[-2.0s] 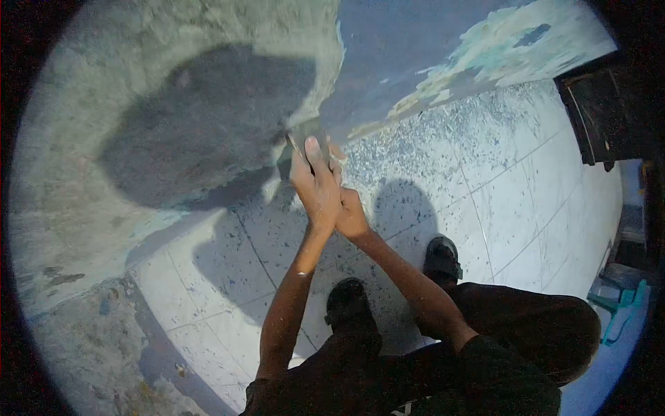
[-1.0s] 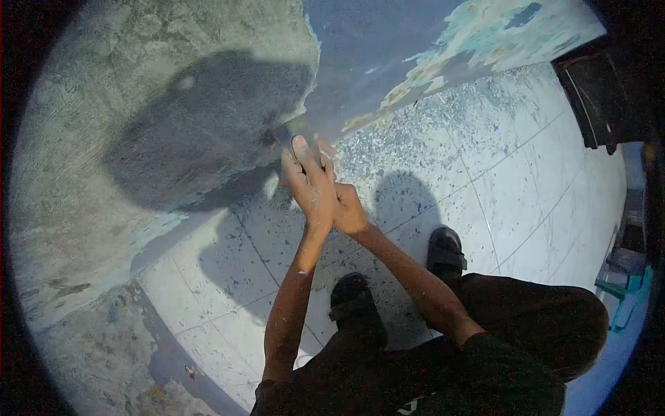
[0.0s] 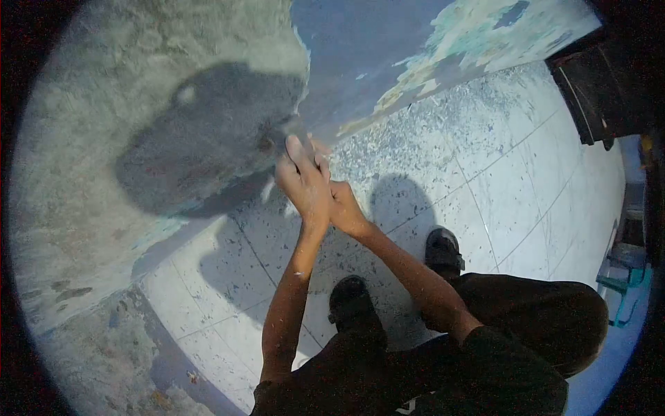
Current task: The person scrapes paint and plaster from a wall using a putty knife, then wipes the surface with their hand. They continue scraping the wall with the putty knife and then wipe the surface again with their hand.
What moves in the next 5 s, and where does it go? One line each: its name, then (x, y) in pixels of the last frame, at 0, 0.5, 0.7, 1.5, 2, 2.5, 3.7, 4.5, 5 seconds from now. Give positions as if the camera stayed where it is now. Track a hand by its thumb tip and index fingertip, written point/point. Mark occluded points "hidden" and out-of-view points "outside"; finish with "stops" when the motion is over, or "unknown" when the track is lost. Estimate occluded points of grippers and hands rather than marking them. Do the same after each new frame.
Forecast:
metal putty knife with black handle: (301, 149) (305, 152) (304, 154) (296, 146) (300, 150) (294, 138) (329, 205) (287, 156) (299, 145)
left hand: (293, 138)/(310, 139) (295, 139)/(320, 148) (298, 138)/(315, 146) (289, 135)/(311, 145) (293, 139)/(314, 152) (294, 139)/(307, 156) (327, 190)/(302, 173) (287, 144)/(309, 152) (294, 135)/(316, 142)
right hand: (315, 185)/(318, 193) (315, 191)/(319, 198) (314, 194)/(318, 200) (311, 190)/(316, 193) (311, 201)/(313, 208) (309, 192)/(311, 198) (340, 183)/(324, 200) (310, 201)/(306, 203) (318, 195)/(316, 187)

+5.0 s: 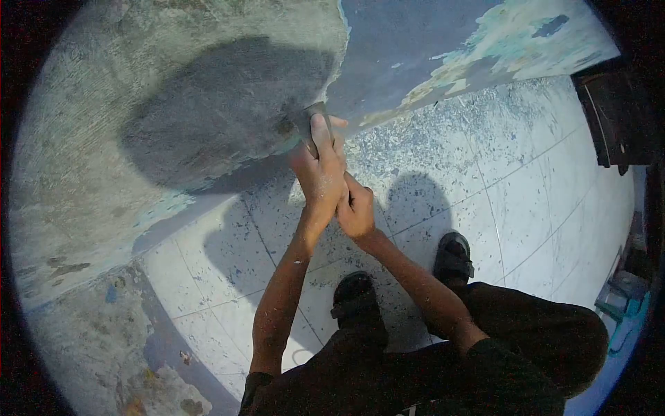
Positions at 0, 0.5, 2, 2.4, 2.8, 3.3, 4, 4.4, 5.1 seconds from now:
metal putty knife with black handle: (322, 131) (327, 135) (325, 124) (320, 128) (348, 96) (314, 133) (406, 65) (316, 139) (315, 127)
left hand: (319, 119)/(341, 129) (325, 120)/(349, 129) (323, 107)/(350, 125) (321, 109)/(348, 127) (362, 92)/(369, 105) (320, 126)/(339, 138) (420, 61)/(410, 76) (332, 129)/(351, 141) (321, 118)/(345, 136)
right hand: (336, 186)/(334, 177) (346, 180)/(347, 170) (338, 176)/(334, 169) (335, 182)/(332, 176) (321, 181)/(320, 168) (325, 195)/(320, 195) (325, 168)/(326, 156) (323, 199)/(326, 179) (326, 182)/(319, 178)

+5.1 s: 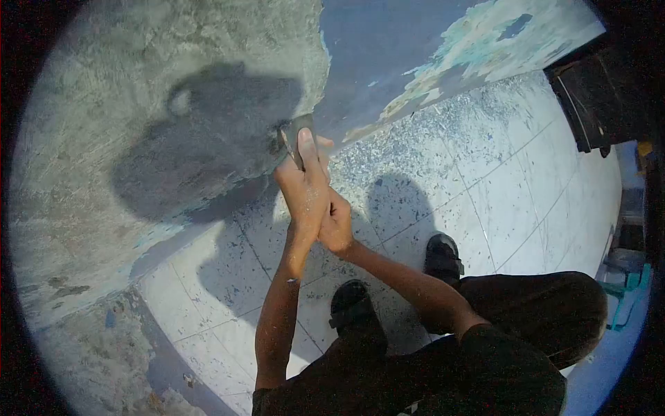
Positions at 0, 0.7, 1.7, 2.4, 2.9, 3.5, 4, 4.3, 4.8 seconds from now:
metal putty knife with black handle: (302, 146) (350, 115) (309, 138) (316, 137) (318, 138) (320, 139) (322, 130) (315, 109) (191, 296)
left hand: (308, 136)/(330, 152) (356, 119)/(363, 135) (315, 129)/(327, 138) (318, 126)/(343, 137) (319, 123)/(344, 134) (321, 121)/(347, 137) (325, 116)/(342, 129) (317, 103)/(345, 115) (240, 293)/(255, 294)
right hand: (315, 195)/(309, 192) (328, 197)/(333, 180) (303, 200)/(300, 194) (324, 189)/(322, 176) (329, 186)/(327, 178) (334, 184)/(331, 173) (332, 169)/(329, 158) (331, 165)/(322, 167) (247, 294)/(244, 262)

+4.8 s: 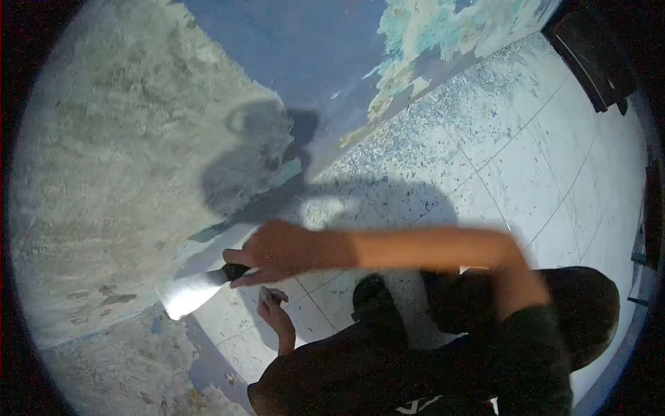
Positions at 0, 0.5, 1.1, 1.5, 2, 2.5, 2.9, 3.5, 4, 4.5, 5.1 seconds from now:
metal putty knife with black handle: (208, 285) (316, 187) (306, 155) (306, 150) (304, 152) (306, 154) (302, 156) (308, 151) (297, 152) (296, 153) (343, 53)
left hand: (262, 290)/(276, 290) (315, 203)/(313, 182) (285, 138)/(310, 140) (285, 131)/(315, 138) (281, 132)/(313, 143) (283, 135)/(313, 141) (299, 144)/(318, 148) (309, 148)/(333, 152) (292, 145)/(316, 147) (289, 146)/(315, 148) (333, 60)/(341, 76)
right hand: (249, 282)/(248, 259) (335, 206)/(348, 204) (328, 184)/(339, 200) (328, 170)/(341, 192) (326, 180)/(337, 192) (323, 180)/(330, 188) (320, 219)/(318, 208) (340, 186)/(340, 206) (322, 180)/(324, 203) (322, 179)/(321, 203) (312, 163)/(312, 176)

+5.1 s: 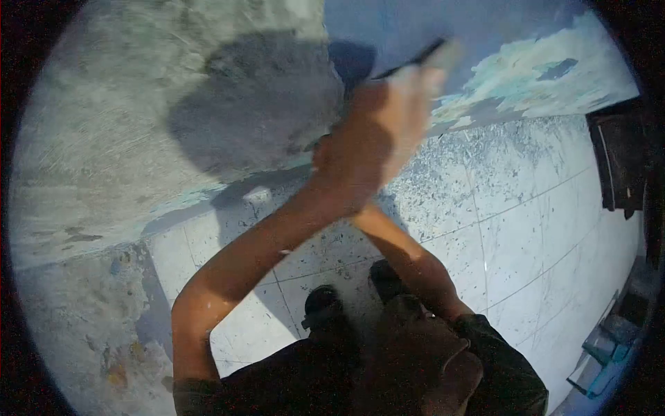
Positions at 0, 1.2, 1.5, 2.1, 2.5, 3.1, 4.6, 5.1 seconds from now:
metal putty knife with black handle: (424, 69) (382, 111) (365, 135) (347, 119) (342, 123) (334, 125) (336, 145) (335, 138)
left hand: (431, 83)/(421, 98) (380, 122)/(385, 126) (364, 137)/(388, 157) (341, 117)/(371, 151) (334, 126)/(367, 137) (340, 146)/(367, 155) (333, 144)/(360, 141) (339, 127)/(363, 135)
right hand: (335, 162)/(328, 173) (337, 180)/(333, 183) (371, 185)/(363, 185) (357, 160)/(353, 181) (355, 177)/(348, 186) (358, 181)/(352, 189) (351, 186)/(349, 200) (355, 179)/(353, 194)

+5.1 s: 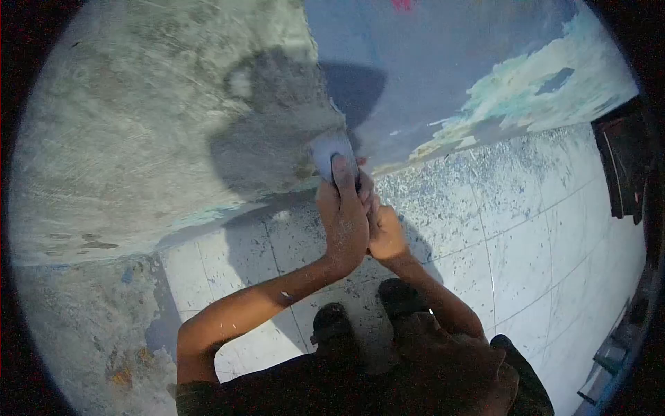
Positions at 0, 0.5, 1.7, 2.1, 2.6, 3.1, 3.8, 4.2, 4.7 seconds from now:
metal putty knife with black handle: (340, 164) (349, 158) (347, 154) (340, 138) (337, 142) (333, 142) (327, 146) (324, 163) (329, 155)
left hand: (341, 155)/(365, 161) (338, 155)/(378, 154) (343, 138)/(385, 150) (348, 145)/(386, 151) (328, 137)/(375, 143) (326, 130)/(367, 155) (315, 110)/(361, 137) (315, 134)/(354, 161) (328, 119)/(363, 143)
right hand: (359, 202)/(358, 216) (370, 202)/(370, 215) (369, 184)/(376, 218) (369, 187)/(377, 216) (368, 184)/(367, 210) (358, 208)/(360, 232) (352, 196)/(347, 224) (350, 207)/(348, 239) (354, 202)/(352, 236)

